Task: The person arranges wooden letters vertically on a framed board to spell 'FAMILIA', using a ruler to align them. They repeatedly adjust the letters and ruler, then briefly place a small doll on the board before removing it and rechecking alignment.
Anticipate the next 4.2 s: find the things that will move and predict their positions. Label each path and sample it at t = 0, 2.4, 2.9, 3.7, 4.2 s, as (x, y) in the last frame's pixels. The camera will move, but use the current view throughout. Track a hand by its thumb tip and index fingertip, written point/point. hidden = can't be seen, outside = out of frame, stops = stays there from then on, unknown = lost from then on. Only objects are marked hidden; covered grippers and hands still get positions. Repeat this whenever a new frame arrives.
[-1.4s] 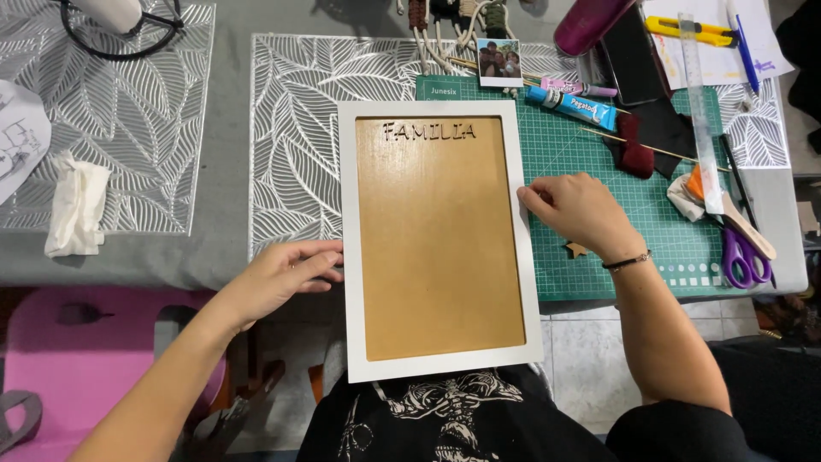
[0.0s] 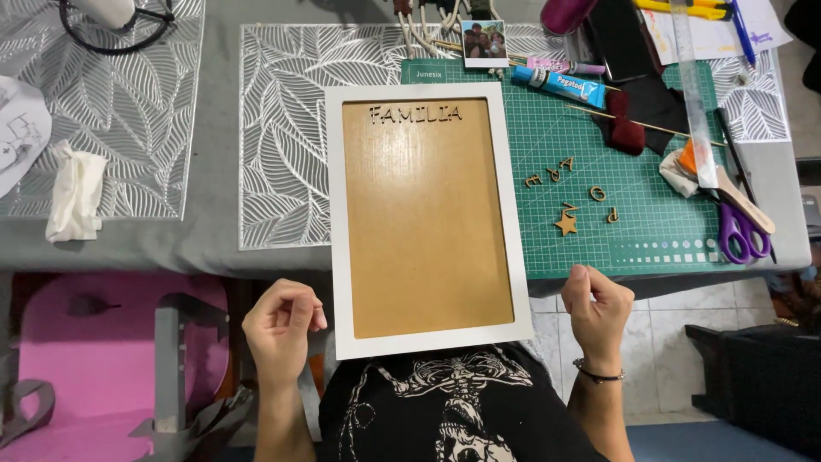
rope doll with black shirt and brown shorts: (402, 4) (449, 21) (401, 207) (394, 220) outside
left hand: (307, 289)/(317, 310) (312, 250)/(275, 165) (375, 291)/(402, 272) (410, 380)/(406, 314) (407, 397)/(402, 323)
right hand: (583, 266)/(574, 311) (433, 29)/outside (384, 183)/(380, 149) (382, 180)/(383, 148) (469, 118)/(469, 103)

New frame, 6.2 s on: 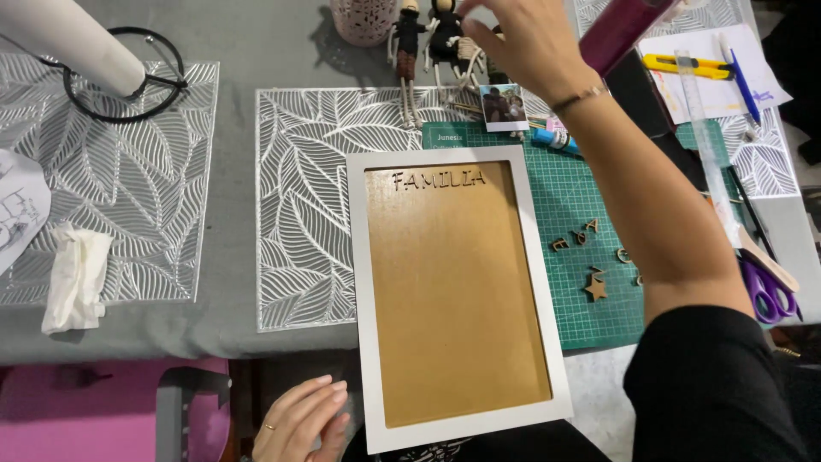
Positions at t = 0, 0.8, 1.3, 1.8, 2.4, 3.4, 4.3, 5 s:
short steel ruler: hidden hidden hidden hidden hidden (453, 161) (448, 208) (448, 206)
left hand: (345, 411)/(343, 393) (363, 437)/(359, 454) (343, 455)/(334, 461) (297, 448)/(304, 436) (318, 42)/(292, 64) (423, 160)/(416, 129) (413, 239)/(410, 219) (390, 215)/(384, 197)
right hand: (475, 37)/(478, 31) (703, 237)/(707, 226) (594, 131)/(590, 118) (731, 140)/(745, 137) (659, 225)/(665, 218) (555, 241)/(568, 201) (497, 217)/(500, 201) (509, 212)/(525, 182)

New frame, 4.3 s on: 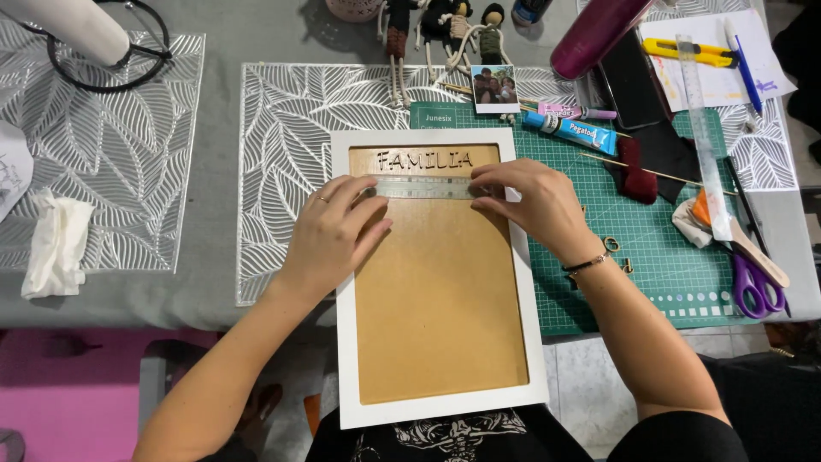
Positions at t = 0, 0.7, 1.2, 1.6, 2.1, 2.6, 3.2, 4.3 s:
left hand: (386, 218)/(384, 198) (365, 194)/(359, 175) stops
right hand: (473, 198)/(476, 182) (486, 194)/(502, 163) (486, 192)/(499, 161) stops

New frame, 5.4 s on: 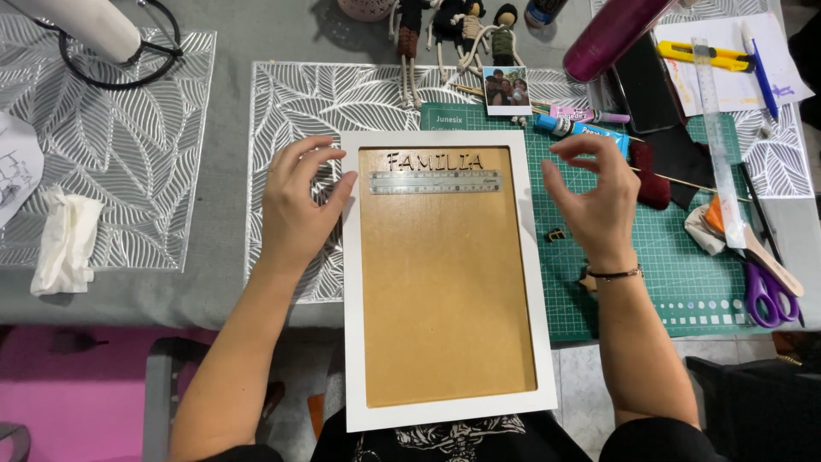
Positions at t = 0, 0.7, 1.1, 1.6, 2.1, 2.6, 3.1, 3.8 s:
small pink glue tube: (588, 114) (588, 114) (588, 114) (584, 111) (629, 89) (663, 168) (767, 209) (738, 168)
left hand: (352, 172)/(341, 156) (310, 253)/(293, 255) (285, 363)/(288, 361) (283, 355)/(288, 350) (297, 343)/(303, 338) (305, 227)/(307, 225) (314, 177)/(315, 176) (306, 172)/(309, 178)
right hand: (544, 160)/(560, 146) (652, 206)/(665, 203) (648, 283)/(652, 279) (603, 120)/(600, 106) (644, 92)/(650, 81) (644, 184)/(630, 167) (738, 181)/(712, 194) (713, 170)/(733, 173)

